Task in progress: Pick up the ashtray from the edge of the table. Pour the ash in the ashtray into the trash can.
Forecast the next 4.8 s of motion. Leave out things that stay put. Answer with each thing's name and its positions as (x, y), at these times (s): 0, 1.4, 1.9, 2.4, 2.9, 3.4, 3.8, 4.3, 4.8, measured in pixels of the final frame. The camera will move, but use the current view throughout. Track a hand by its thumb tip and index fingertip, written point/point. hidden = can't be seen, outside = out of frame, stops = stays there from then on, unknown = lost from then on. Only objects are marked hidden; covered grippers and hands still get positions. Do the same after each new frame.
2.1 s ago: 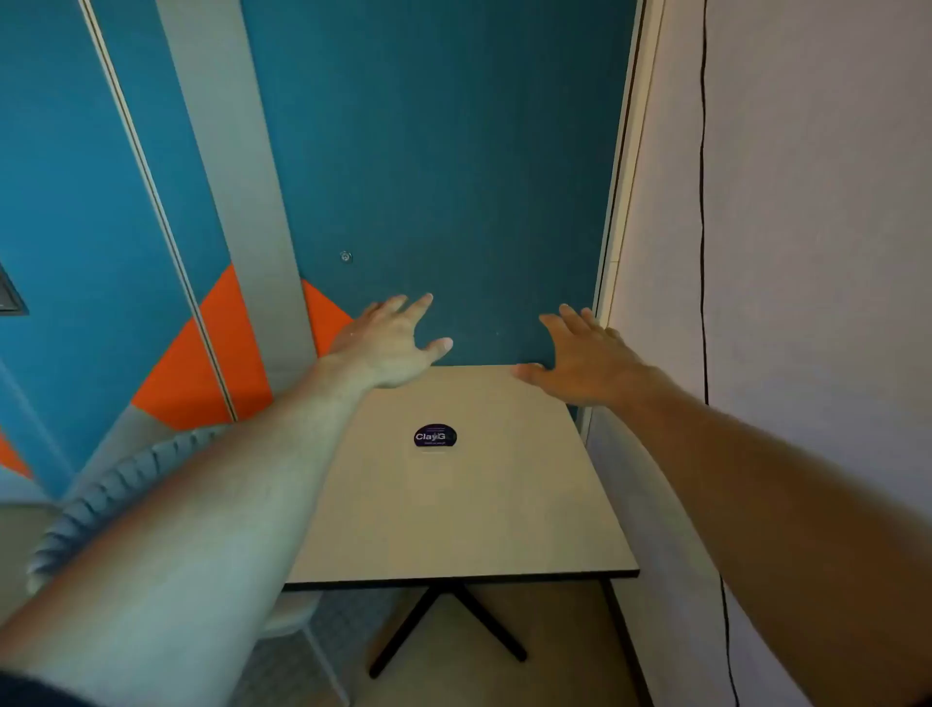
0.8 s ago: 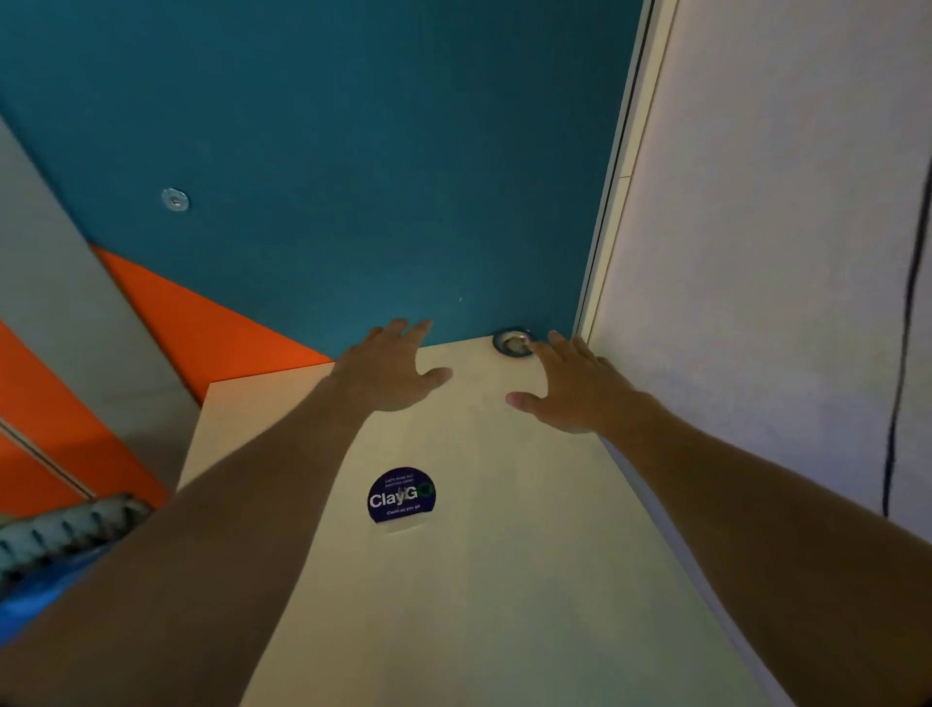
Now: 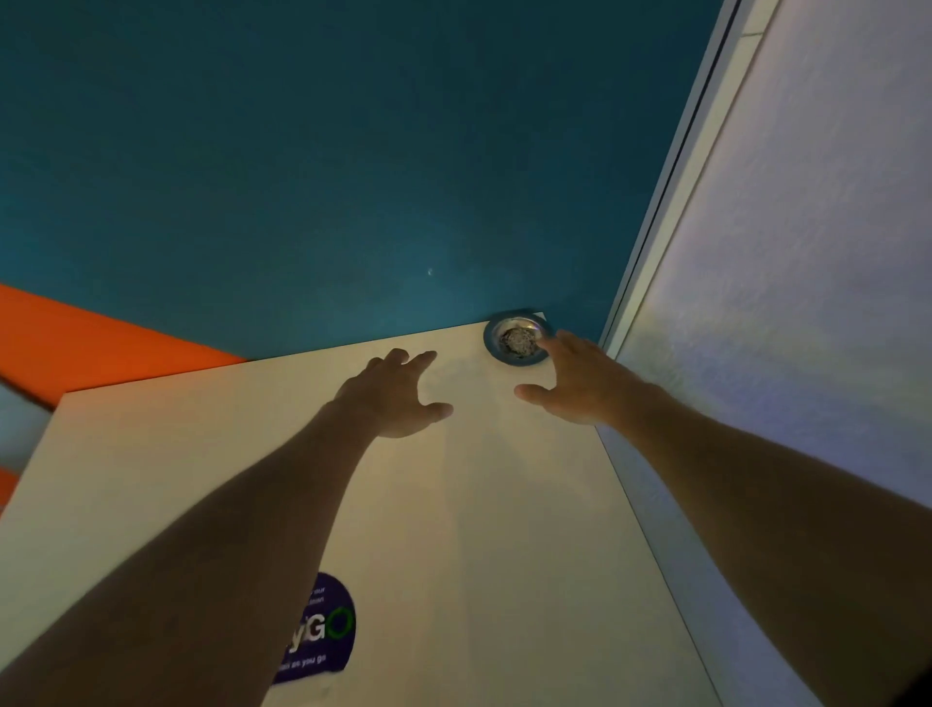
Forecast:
round metal ashtray: (518, 338) (515, 341) (508, 341) (506, 341) (489, 327) (375, 316) (133, 369) outside outside
left hand: (449, 405)/(429, 347) (480, 401)/(474, 353) (481, 401)/(473, 353) (461, 406)/(450, 364) (424, 382)/(412, 364) (299, 318)/(309, 334) (32, 391)/(32, 398) outside outside
right hand: (515, 387)/(540, 332) (543, 334)/(545, 343) (539, 338)/(541, 338) (540, 339)/(541, 341) (533, 322)/(530, 323) (442, 301)/(435, 303) (229, 347)/(213, 351) outside outside

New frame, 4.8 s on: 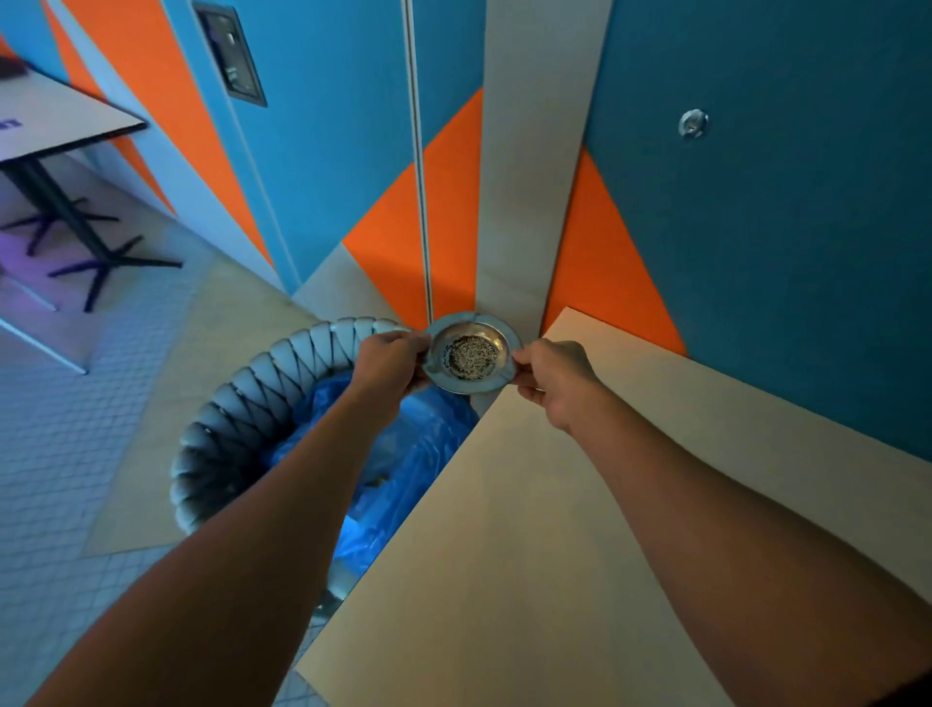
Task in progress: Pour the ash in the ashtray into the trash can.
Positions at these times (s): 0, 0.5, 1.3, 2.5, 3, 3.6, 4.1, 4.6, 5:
round metal ashtray: (472, 353) (400, 370) (370, 402) (349, 425) (349, 419) (349, 421) (357, 425) (358, 428) (362, 433)
left hand: (425, 341)/(431, 348) (356, 363)/(364, 370) (336, 398)/(342, 403) (332, 428)/(330, 429) (332, 429)/(332, 431) (331, 432)/(331, 434) (339, 437)/(339, 439) (341, 437)/(340, 441) (345, 443)/(343, 447)
right hand: (517, 358)/(512, 356) (439, 369)/(437, 367) (410, 401)/(407, 406) (413, 459)/(424, 466) stops

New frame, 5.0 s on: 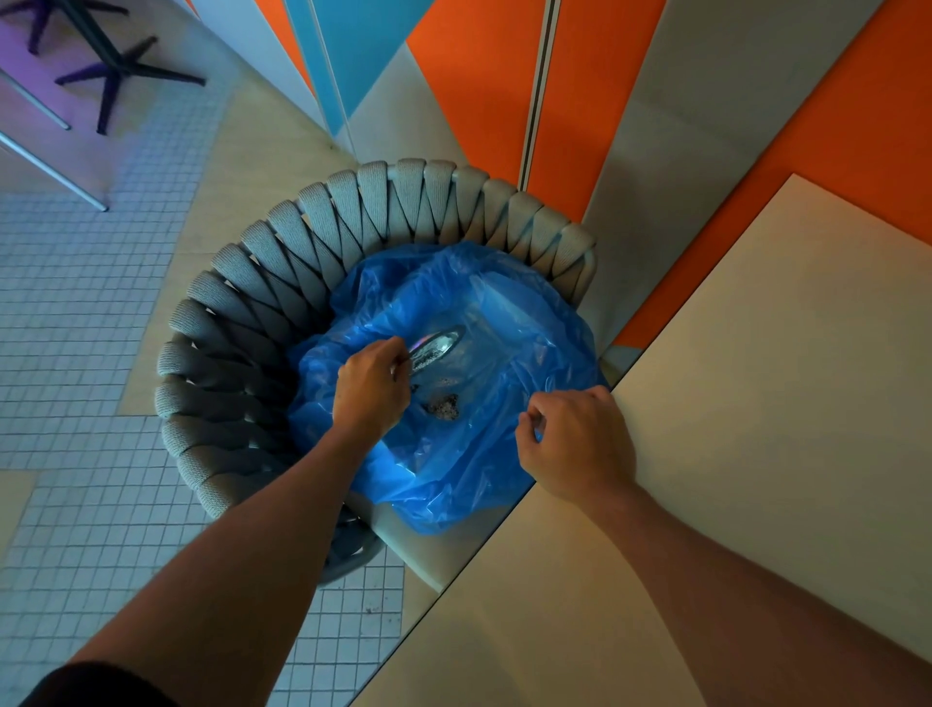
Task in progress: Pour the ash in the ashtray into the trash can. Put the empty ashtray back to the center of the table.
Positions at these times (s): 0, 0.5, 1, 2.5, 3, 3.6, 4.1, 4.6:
round metal ashtray: (433, 350) (437, 352) (444, 360) (438, 373) (435, 369) (419, 363) (430, 365) (468, 365)
left hand: (405, 362)/(402, 369) (410, 368)/(408, 377) (418, 374)/(423, 374) (416, 388)/(425, 383) (413, 383)/(417, 386) (401, 373)/(400, 375) (402, 375)/(399, 375) (422, 372)/(423, 374)
right hand: (518, 411)/(533, 422) (517, 411)/(533, 424) (516, 410)/(532, 421) (518, 409)/(533, 422) (518, 409)/(533, 421) (518, 407)/(535, 421) (516, 409)/(532, 416) (530, 373)/(535, 379)

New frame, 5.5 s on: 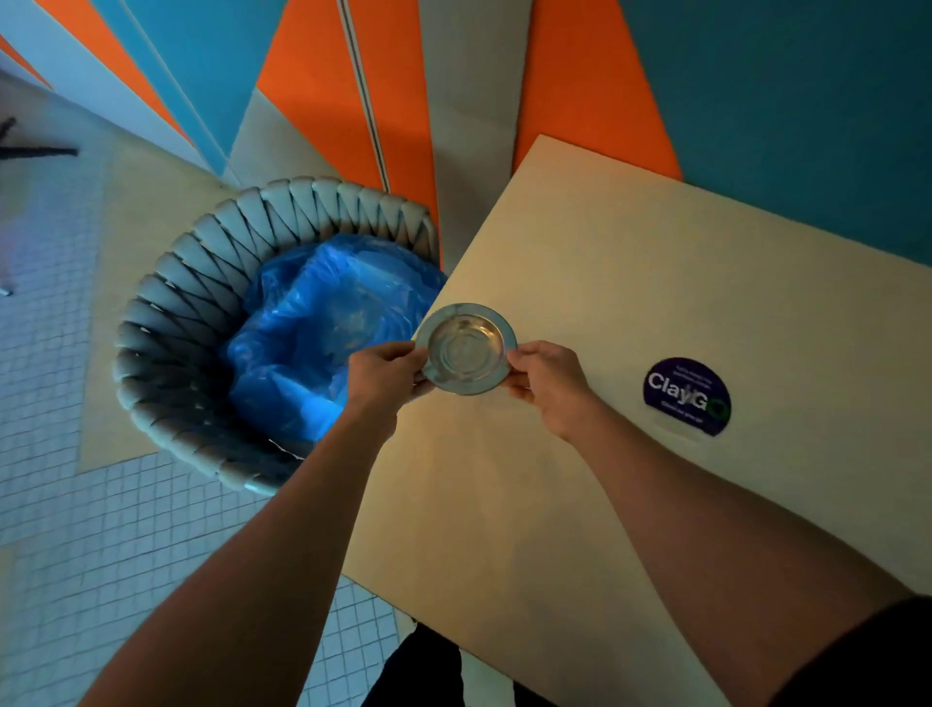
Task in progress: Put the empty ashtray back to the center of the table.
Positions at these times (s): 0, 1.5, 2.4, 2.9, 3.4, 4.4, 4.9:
round metal ashtray: (466, 348) (656, 516) stops
left hand: (424, 354)/(430, 353) (612, 499)/(618, 496) (630, 479)/(637, 480) (606, 509)/(606, 509) (645, 472)/(648, 473) (606, 501)/(603, 505) (603, 506)/(606, 507)
right hand: (508, 356)/(504, 358) (696, 548)/(695, 546) (705, 567)/(697, 559) (721, 531)/(719, 527) (692, 576)/(686, 577) (715, 533)/(704, 531) (707, 534)/(699, 523)

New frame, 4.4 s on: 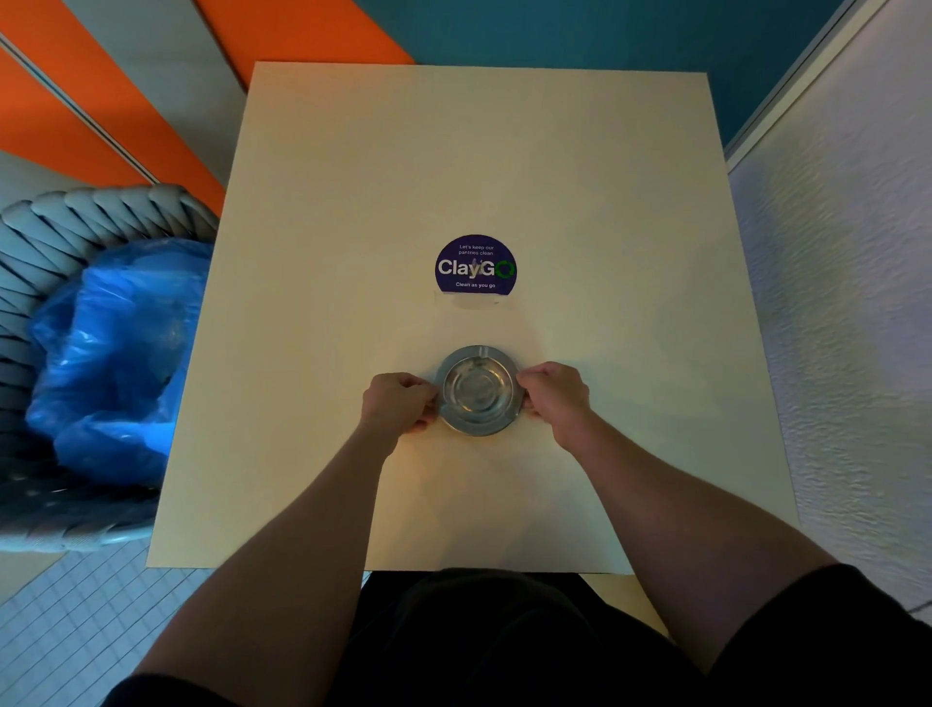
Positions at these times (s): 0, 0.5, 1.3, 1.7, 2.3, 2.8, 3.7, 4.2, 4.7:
round metal ashtray: (479, 389) (480, 388) (478, 376) (477, 337) (474, 281) (475, 260) stops
left hand: (433, 391)/(433, 396) (432, 397)/(435, 397) (434, 386)/(436, 384) (435, 345)/(434, 343) (435, 290)/(435, 284) (435, 268)/(435, 261) (436, 267)/(437, 266) (436, 271)/(436, 267) (420, 263)/(423, 255)
right hand: (522, 375)/(516, 378) (519, 379)/(514, 373) (529, 384)/(518, 382) (523, 344)/(516, 342) (518, 290)/(512, 291) (518, 273)/(507, 279) (516, 267)/(511, 275) (516, 271)/(508, 281) (531, 263)/(523, 271)

